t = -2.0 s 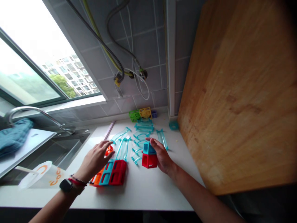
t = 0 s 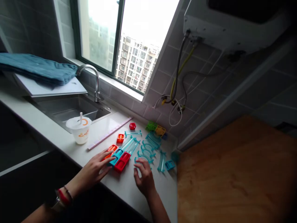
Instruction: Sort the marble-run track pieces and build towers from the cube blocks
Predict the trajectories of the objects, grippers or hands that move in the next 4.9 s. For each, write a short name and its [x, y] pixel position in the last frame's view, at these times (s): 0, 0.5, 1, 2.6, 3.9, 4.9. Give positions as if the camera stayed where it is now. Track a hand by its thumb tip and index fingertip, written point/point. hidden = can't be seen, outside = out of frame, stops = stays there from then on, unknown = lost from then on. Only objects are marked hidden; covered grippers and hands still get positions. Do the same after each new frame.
red cube block: [125, 158] [126, 158] [129, 164] [132, 171] [109, 179] [107, 145]
red cube block: [120, 165] [120, 166] [125, 173] [137, 188] [165, 181] [165, 181]
left hand: [111, 166]/[116, 157] [117, 162]/[123, 154] [117, 163]/[123, 155] [125, 186]/[131, 171] [104, 179]/[108, 172] [103, 151]/[107, 147]
right hand: [138, 169]/[136, 164] [121, 178]/[121, 165] [130, 183]/[127, 176] [143, 188]/[139, 190] [172, 183]/[170, 189] [161, 189]/[159, 196]

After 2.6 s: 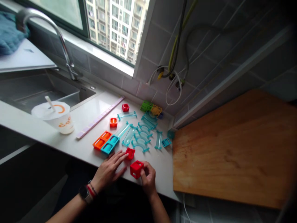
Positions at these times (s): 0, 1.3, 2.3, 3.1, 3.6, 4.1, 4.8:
blue cube block: [113, 141] [113, 141] [113, 141] [114, 144] [120, 152] [123, 158] [105, 169]
blue cube block: [108, 148] [108, 148] [108, 148] [110, 154] [117, 159] [121, 166] [118, 214]
red cube block: [130, 154] [106, 166] [98, 134] stops
red cube block: [136, 169] [162, 159] stops
left hand: [124, 168]/[128, 156] [100, 169]/[103, 163] [94, 142]/[98, 137] [105, 147]/[112, 137] [108, 158]/[125, 150] [115, 159]/[126, 155] [109, 174]/[104, 167]
right hand: [142, 170]/[138, 171] [169, 160]/[167, 165] [158, 166]/[157, 171] [113, 161]/[111, 156] [123, 164]/[121, 162] [124, 166]/[125, 165] [147, 183]/[145, 190]

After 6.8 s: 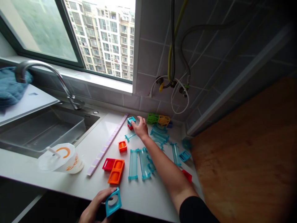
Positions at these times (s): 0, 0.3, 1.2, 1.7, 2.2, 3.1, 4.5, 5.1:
orange cube block: [115, 178] [115, 178] [115, 178] [115, 178] [115, 178] [115, 178] [115, 184] [115, 202]
blue cube block: [113, 203] [124, 191] [187, 146] [190, 170] [190, 175] stops
left hand: [113, 208]/[115, 192] [124, 196]/[126, 182] [194, 153]/[188, 143] [195, 179]/[197, 167] [188, 185]/[191, 169] [114, 198]/[120, 184] [129, 158]/[121, 164] [128, 156]/[122, 163]
right hand: [133, 122]/[135, 118] [145, 163]/[142, 163] [156, 190]/[154, 189] [156, 189]/[155, 191] [156, 190]/[154, 192] [117, 212]/[114, 201] [116, 193]/[114, 188] [118, 214]/[121, 205]

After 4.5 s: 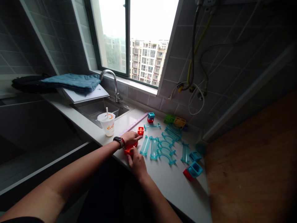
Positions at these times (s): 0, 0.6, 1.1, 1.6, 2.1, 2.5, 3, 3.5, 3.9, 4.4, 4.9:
orange cube block: [135, 142] [135, 142] [135, 142] [135, 142] [135, 142] [135, 142] [135, 142] [135, 142] [134, 142] [139, 160] [143, 161]
orange cube block: [130, 150] [128, 158] [138, 166] [170, 174] [169, 166] [169, 172] [178, 177] stops
red cube block: [129, 136] [129, 136] [129, 136] [129, 136] [129, 136] [129, 136] [129, 136] [129, 136] [127, 140] [129, 156] [132, 158]
left hand: [143, 137]/[137, 141] [143, 134]/[137, 140] [143, 135]/[140, 137] [142, 137]/[141, 135] [142, 137]/[142, 136] [142, 137]/[141, 137] [143, 138]/[140, 138] [137, 127]/[137, 132] [134, 142]/[134, 133] [132, 162]/[137, 149] [134, 163]/[136, 152]
right hand: [129, 155]/[129, 152] [128, 165]/[131, 163] [138, 173]/[143, 172] [171, 180]/[174, 182] [174, 169]/[176, 169] [171, 177]/[172, 177] [175, 180]/[182, 181] [181, 186]/[184, 201] [146, 178]/[152, 191] [135, 166]/[141, 152] [141, 160]/[143, 163]

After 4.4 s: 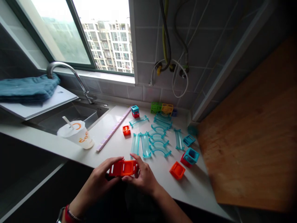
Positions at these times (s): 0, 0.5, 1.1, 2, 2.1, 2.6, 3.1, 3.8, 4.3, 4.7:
orange cube block: [129, 168] [135, 168] [126, 175] [126, 175] [125, 177] [126, 175] [125, 179] [130, 166] [138, 126] [132, 108]
red cube block: [116, 168] [118, 173] [116, 132] [127, 122] [128, 123] [128, 123] [130, 123] stops
left hand: [121, 175]/[123, 158] [122, 178]/[122, 164] [114, 128]/[118, 128] [130, 129]/[128, 118] [130, 130]/[128, 117] [131, 131]/[128, 122] [123, 139]/[121, 133] [128, 174]/[128, 169] [137, 128]/[134, 125] [131, 107]/[129, 106]
right hand: [125, 179]/[130, 158] [131, 170]/[134, 170] [119, 189]/[131, 177] [119, 189]/[130, 175] [118, 189]/[130, 175] [118, 189]/[130, 175] [118, 191]/[130, 175] [131, 177]/[134, 164] [127, 180]/[130, 178] [127, 180]/[128, 179]

